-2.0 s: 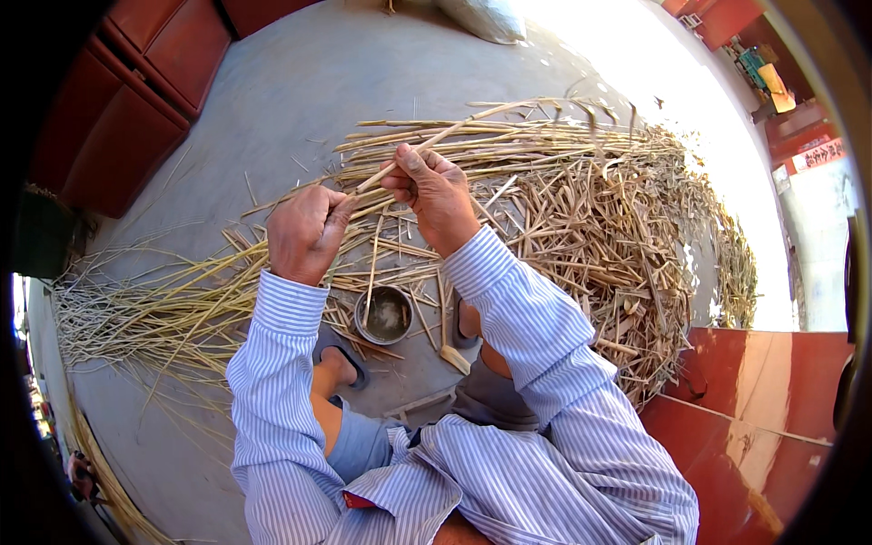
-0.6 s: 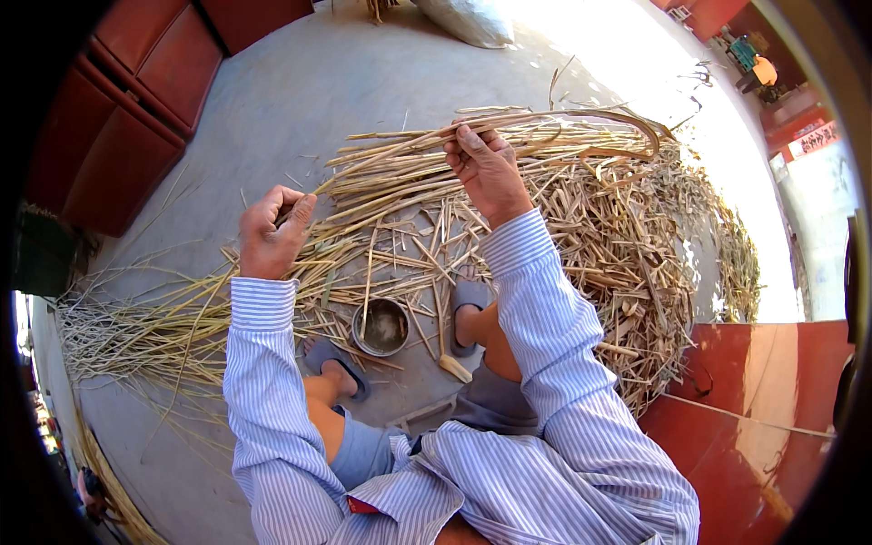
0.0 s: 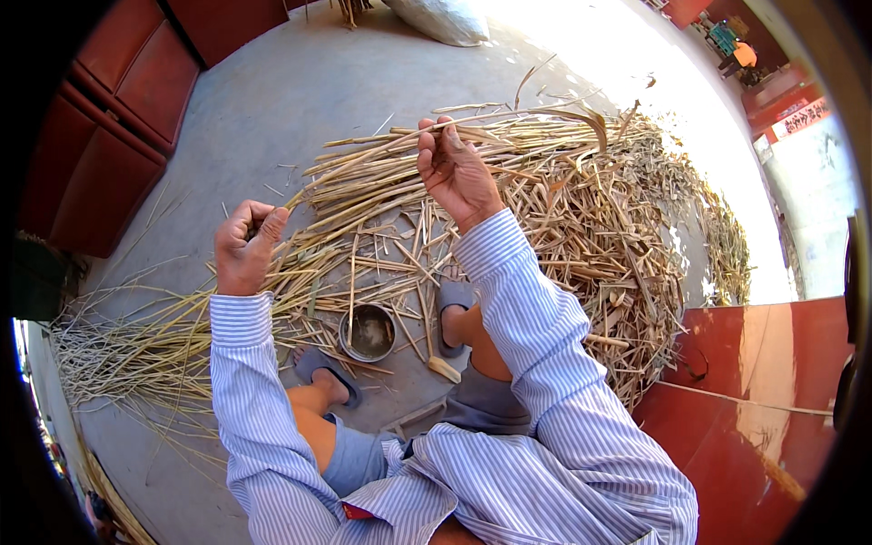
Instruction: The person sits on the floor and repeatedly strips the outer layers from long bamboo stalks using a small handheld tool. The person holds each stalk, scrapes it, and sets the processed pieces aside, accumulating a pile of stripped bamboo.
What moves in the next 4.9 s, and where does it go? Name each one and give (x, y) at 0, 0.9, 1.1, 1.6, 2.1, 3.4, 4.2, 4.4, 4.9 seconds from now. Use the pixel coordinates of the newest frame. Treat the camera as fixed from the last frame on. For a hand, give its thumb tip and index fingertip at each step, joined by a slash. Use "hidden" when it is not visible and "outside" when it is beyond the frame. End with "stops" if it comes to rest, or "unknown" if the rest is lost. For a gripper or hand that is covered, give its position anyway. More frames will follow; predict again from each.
long thin stalk with dry leaves: (294, 202) (328, 202) (282, 212) (307, 200) (333, 199) (289, 204) (272, 225) (267, 230) (306, 223)
left hand: (284, 210)/(276, 223) (322, 209)/(307, 213) (272, 225)/(261, 232) (303, 207)/(290, 209) (327, 203)/(314, 206) (276, 213)/(266, 222) (268, 233)/(257, 241) (259, 238)/(249, 246) (297, 231)/(283, 240)
right hand: (452, 126)/(441, 122) (406, 140)/(401, 154) (488, 120)/(479, 132) (450, 132)/(444, 140) (403, 146)/(393, 149) (462, 130)/(454, 129) (392, 181)/(385, 175) (382, 189)/(377, 184) (415, 159)/(421, 157)

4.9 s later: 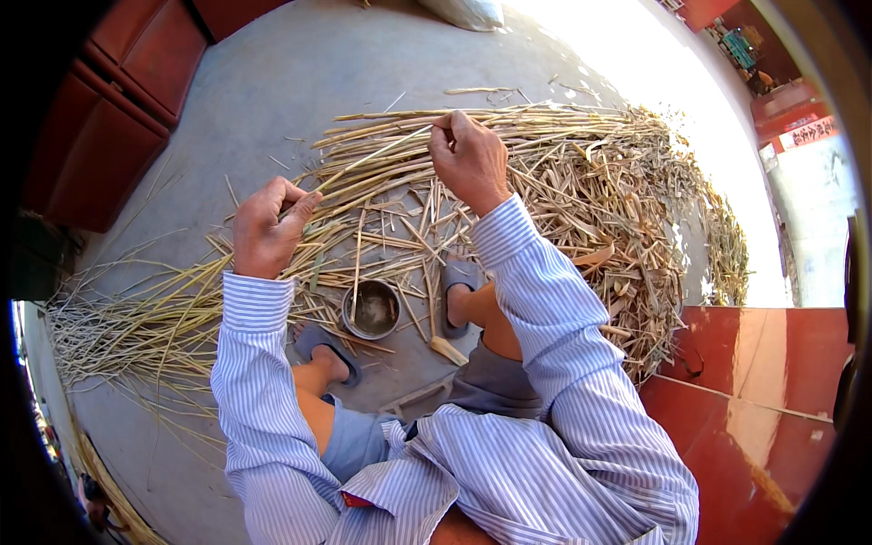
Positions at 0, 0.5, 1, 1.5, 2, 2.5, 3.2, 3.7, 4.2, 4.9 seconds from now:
long thin stalk with dry leaves: (322, 188) (218, 317) (211, 411) (176, 438) (118, 344) hidden hidden hidden hidden hidden
long yellow stalk with a bent end: (361, 221) (361, 221) (361, 221) (361, 221) (361, 221) (361, 221) (361, 221) (361, 221) (359, 223) (393, 226)
left hand: (312, 195)/(297, 204) (324, 227)/(315, 223) (391, 284)/(386, 273) (255, 373)/(242, 365) (137, 328)/(133, 322) (216, 353)/(207, 350) (380, 333)/(370, 324) (346, 282)/(330, 266) (341, 281)/(338, 278) (336, 299)/(332, 293)
right hand: (438, 130)/(443, 129) (615, 237)/(623, 233) (509, 190)/(490, 189) (581, 205)/(572, 209) (499, 217)/(491, 220) (355, 233)/(355, 220) (448, 236)/(453, 232) (427, 181)/(429, 169) (421, 185)/(421, 169) (400, 206)/(400, 211)

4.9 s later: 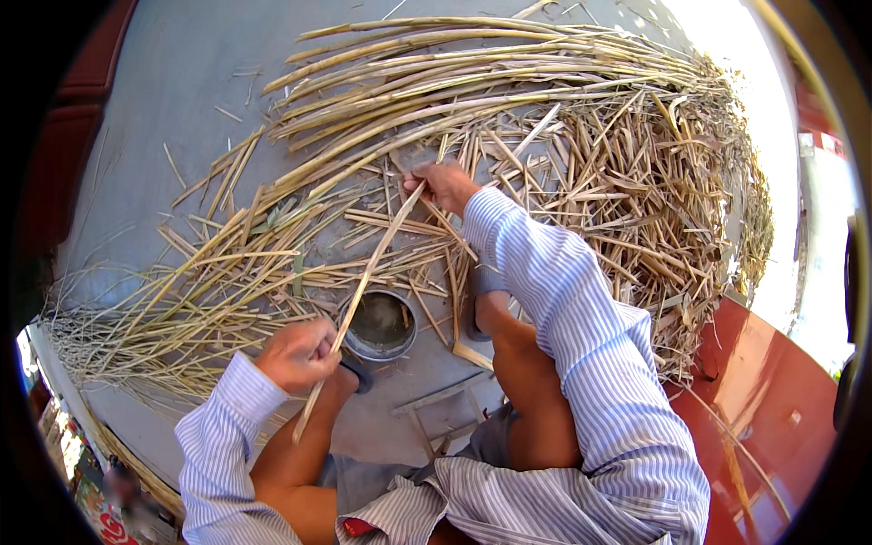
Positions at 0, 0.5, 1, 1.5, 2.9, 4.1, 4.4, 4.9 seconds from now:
long yellow stalk with a bent end: (406, 208) (391, 232) (324, 352) (156, 415) hidden (293, 261) (321, 250) (330, 293)
left hand: (333, 359)/(327, 348) (181, 459)/(178, 457) outside outside (225, 534)/(233, 538) (218, 512)/(184, 504) (212, 504)/(172, 505) (323, 529)/(298, 537)
right hand: (415, 165)/(414, 173) (444, 166)/(440, 172) (315, 299)/(301, 326) outside unknown

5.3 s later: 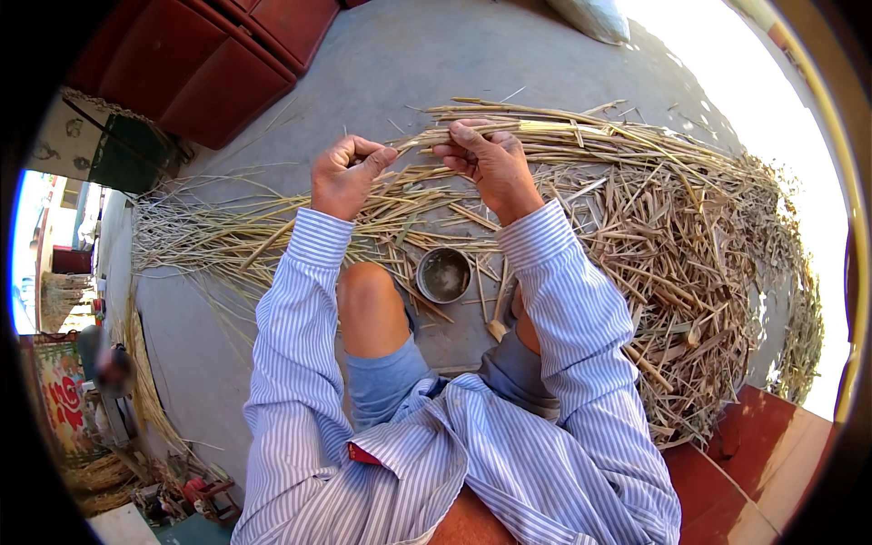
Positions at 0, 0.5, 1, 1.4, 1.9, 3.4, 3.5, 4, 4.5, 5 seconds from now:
long yellow stalk with a bent end: (436, 135) (441, 130) (465, 133) (449, 149) (367, 173) (319, 233) (342, 209) (402, 149) (399, 176) (407, 166)
left hand: (386, 146)/(377, 149) (432, 142)/(413, 138) (422, 159)/(415, 148) (333, 202)/(324, 198) (227, 328)/(218, 323) (415, 157)/(413, 157) (421, 154)/(414, 154) (398, 157)/(385, 157) (384, 187)/(374, 185) (398, 175)/(382, 176)
right hand: (459, 126)/(454, 127) (461, 124)/(455, 121) (474, 114)/(466, 115) (503, 112)/(495, 113) (456, 126)/(448, 131) (449, 121)/(443, 122) (458, 116)/(452, 119) (630, 119)/(619, 116) (649, 126)/(636, 122) (615, 153)/(605, 164)

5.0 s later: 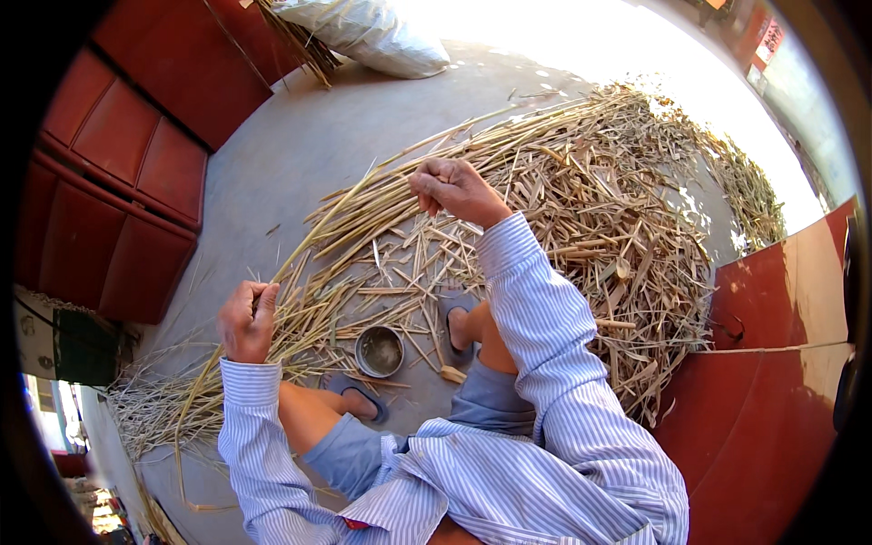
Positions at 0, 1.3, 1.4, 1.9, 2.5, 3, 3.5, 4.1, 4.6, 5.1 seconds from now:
long yellow stalk with a bent end: (277, 277) (281, 321) (281, 324) (284, 336) (355, 306) (376, 325) (439, 294) (437, 301) (429, 293) (348, 325)
left hand: (272, 286)/(264, 292) (334, 278)/(324, 279) (333, 281)/(325, 281) (335, 293)/(328, 294) (374, 283)/(357, 273) (370, 254)/(346, 238) (437, 296)/(429, 299) (432, 311)/(420, 311) (433, 304)/(419, 302) (423, 292)/(418, 291)
right hand: (418, 178)/(420, 191) (478, 153)/(474, 153) (483, 155)/(479, 153) (547, 153)/(529, 142) (537, 173)/(526, 175) (558, 196)/(547, 192) (573, 209)/(560, 208) (623, 224)/(614, 231) (687, 235)/(676, 234) (444, 278)/(428, 261)

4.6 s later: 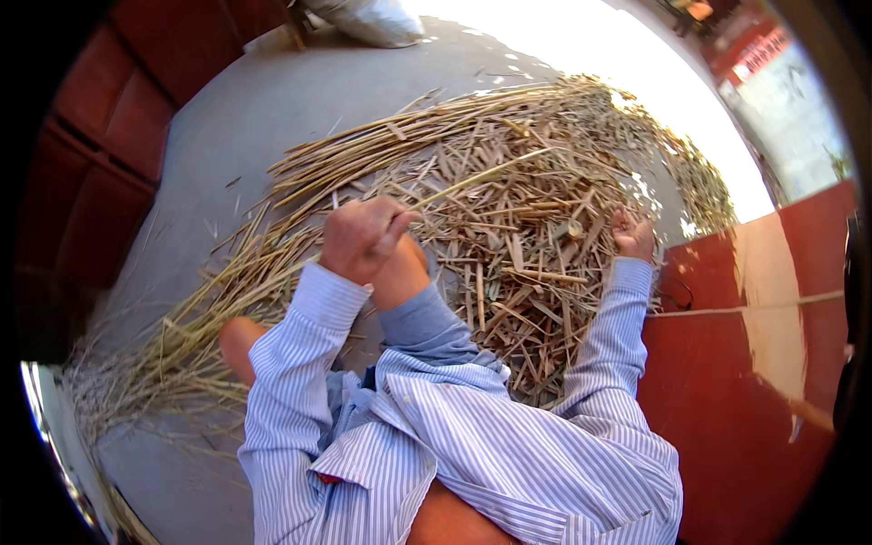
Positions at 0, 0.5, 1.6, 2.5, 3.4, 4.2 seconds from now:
long yellow stalk with a bent end: (411, 208) (322, 248) (318, 321) (366, 343) (326, 408) (75, 438)
left hand: (415, 218)/(401, 217) (403, 211)/(398, 210) (216, 370)/(213, 357) (258, 415)/(255, 407) (162, 431)/(172, 429) (119, 453)/(118, 456)
right hand: (637, 203)/(626, 202) (427, 194)/(412, 182) (648, 76)/(635, 70) (650, 142)/(643, 132) (656, 198)/(655, 197) (187, 346)/(188, 353)

